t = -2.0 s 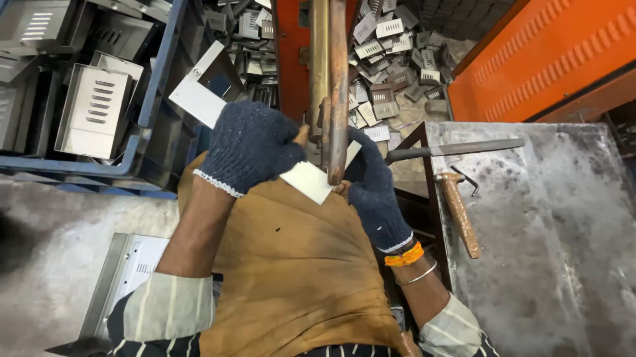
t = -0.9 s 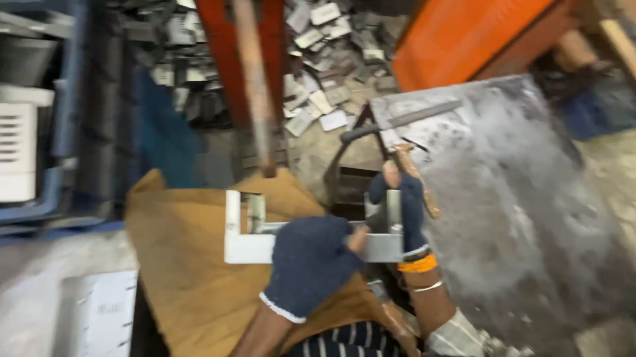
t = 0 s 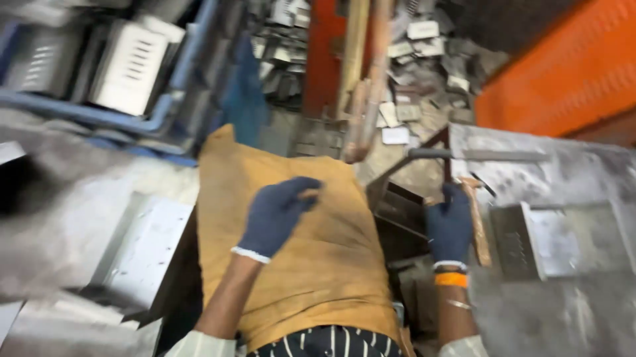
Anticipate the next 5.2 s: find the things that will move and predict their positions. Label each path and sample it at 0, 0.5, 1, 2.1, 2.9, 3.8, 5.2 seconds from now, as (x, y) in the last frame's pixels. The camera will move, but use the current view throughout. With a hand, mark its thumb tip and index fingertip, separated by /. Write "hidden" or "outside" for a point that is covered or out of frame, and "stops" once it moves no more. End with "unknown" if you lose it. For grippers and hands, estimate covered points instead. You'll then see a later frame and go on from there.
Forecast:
folded sheet-metal chassis: (141, 256) (130, 254) (101, 249) (413, 132) (425, 170) (436, 63) (435, 79)
small louvered metal panel: (131, 67) (131, 67) (131, 67) (204, 98) (338, 179) (345, 109) hidden
left hand: (313, 198)/(316, 186) (176, 265)/(166, 256) (154, 262)/(140, 213) (181, 116)/(202, 106) (326, 169)/(349, 178) (369, 142)/(334, 94) (347, 153)/(365, 135)
right hand: (430, 201)/(450, 188) (287, 231)/(282, 205) (192, 242)/(163, 215) (417, 180)/(400, 163) (402, 214)/(413, 188) (412, 132)/(406, 122) (459, 138)/(447, 116)

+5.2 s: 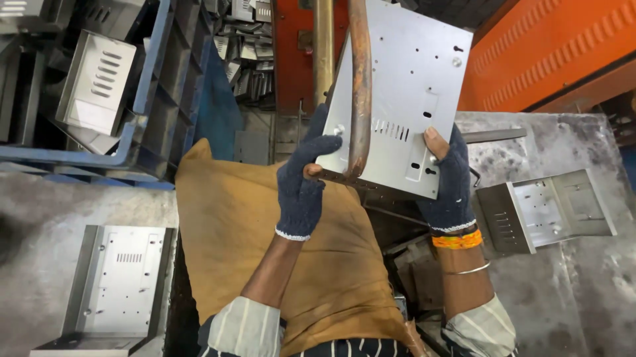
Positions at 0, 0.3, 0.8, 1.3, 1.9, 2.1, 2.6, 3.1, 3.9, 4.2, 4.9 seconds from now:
folded sheet-metal chassis: (396, 99) (402, 95) (402, 74) (370, 94) (337, 94) (385, 84) (396, 94) (350, 163) (418, 156) (421, 152) (316, 217)
small louvered metal panel: hidden hidden hidden hidden hidden hidden hidden (304, 176) (327, 155) (329, 145) (316, 207)
left hand: (320, 165)/(337, 142) (328, 169)/(341, 142) (358, 178)/(352, 130) (329, 190)/(302, 145) (280, 176)/(266, 141) (327, 179)/(314, 134) (358, 186)/(336, 146) (317, 168)/(275, 142) (343, 180)/(327, 105) (339, 163)/(326, 94) (255, 203)/(263, 209)
right hand: (433, 134)/(417, 110) (440, 122)/(423, 99) (439, 99)/(419, 84) (410, 121)/(398, 92) (381, 115)/(377, 88) (430, 107)/(408, 80) (441, 109)/(425, 84) (393, 157)/(409, 121) (378, 136)/(397, 162) (376, 127)/(395, 151) (387, 195)/(378, 210)

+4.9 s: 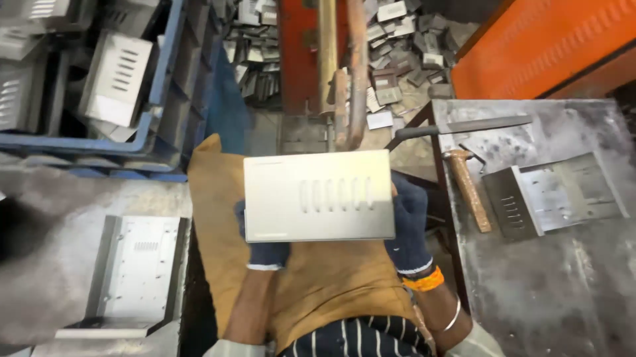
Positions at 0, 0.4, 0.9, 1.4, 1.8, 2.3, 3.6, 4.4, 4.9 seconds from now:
folded sheet-metal chassis: (318, 203) (287, 129) (275, 120) (283, 116) (290, 123) (479, 191) (496, 205) hidden hidden
folded sheet-metal chassis: (137, 273) (137, 273) (137, 273) (137, 273) (137, 273) (137, 273) (123, 280) (455, 86) (363, 126)
small louvered metal panel: (318, 196) (371, 150) (366, 137) (370, 128) (378, 129) hidden hidden hidden hidden
small louvered metal panel: (117, 77) (117, 77) (117, 77) (117, 77) (117, 77) (117, 77) (117, 77) (117, 75) (82, 72)
left hand: (260, 196)/(268, 202) (337, 129)/(309, 140) (323, 129)/(308, 128) (330, 127)/(309, 125) (348, 123)/(327, 132) (497, 262)/(517, 231) (142, 285)/(132, 279) (140, 111)/(125, 105) (92, 120)/(62, 105)
right hand: (386, 181)/(378, 197) (364, 173)/(377, 119) (347, 166)/(366, 115) (368, 140)/(371, 101) (385, 128)/(378, 98) (579, 167)/(547, 186) (154, 285)/(125, 271) (384, 237)/(385, 194) (385, 153)/(370, 134)

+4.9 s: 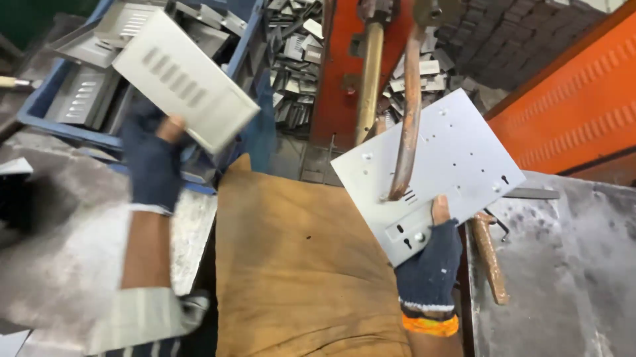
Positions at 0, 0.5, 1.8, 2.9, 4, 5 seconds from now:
folded sheet-metal chassis: (427, 174) (434, 195) (440, 137) (457, 135) (454, 141) (422, 123)
small louvered metal panel: (186, 81) (296, 203) (359, 148) (382, 184) hidden hidden
left hand: (183, 122)/(163, 106) (310, 207)/(327, 200) (389, 186)/(345, 137) (340, 153)/(349, 151) (378, 181)/(388, 172) (395, 204)/(391, 182)
right hand: (446, 203)/(429, 181) (421, 237)/(425, 215) (426, 181)/(425, 163) (452, 186)/(458, 155) (469, 173)/(476, 146) (460, 141)/(451, 123)

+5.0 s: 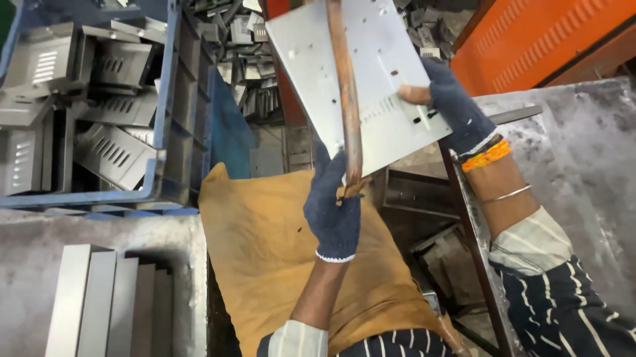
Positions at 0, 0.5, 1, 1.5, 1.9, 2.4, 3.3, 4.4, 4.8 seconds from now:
folded sheet-metal chassis: (358, 84) (370, 91) (338, 107) (357, 96) (385, 180) (422, 151) (416, 138) (270, 206) (261, 158)
small louvered metal panel: hidden hidden hidden hidden (337, 158) (335, 159) (319, 155) (355, 204) (359, 186)
left hand: (355, 175)/(344, 155) (336, 185)/(327, 167) (302, 201)/(297, 191) (313, 183)/(297, 160) (346, 162)/(322, 126) (349, 184)/(327, 116) (295, 155)/(323, 117) (310, 187)/(290, 207) (310, 149)/(288, 154)
right hand: (402, 92)/(392, 74) (410, 110)/(395, 81) (385, 127)/(369, 103) (404, 125)/(388, 113) (381, 142)/(388, 160) (373, 144)/(391, 159) (363, 153)/(376, 157) (388, 199)/(389, 170) (341, 192)/(353, 137)

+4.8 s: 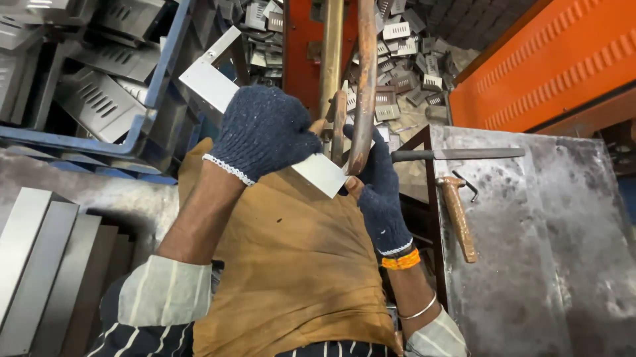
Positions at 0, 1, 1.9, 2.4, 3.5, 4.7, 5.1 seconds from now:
folded sheet-metal chassis: (268, 131) (289, 117) (229, 219) (175, 217) (143, 256) (141, 253) (161, 247)
small louvered metal panel: (361, 174) (376, 138) (320, 216) (258, 228) (154, 332) (153, 325) (161, 323)
left hand: (319, 130)/(296, 132) (332, 121)/(318, 115) (279, 200)/(258, 221) (208, 211)/(186, 239) outside outside outside
right hand: (343, 177)/(362, 126) (375, 153)/(388, 108) (321, 241)/(327, 170) (256, 234)/(254, 203) (173, 329)/(147, 316) (167, 320)/(155, 308) (184, 319)/(162, 304)

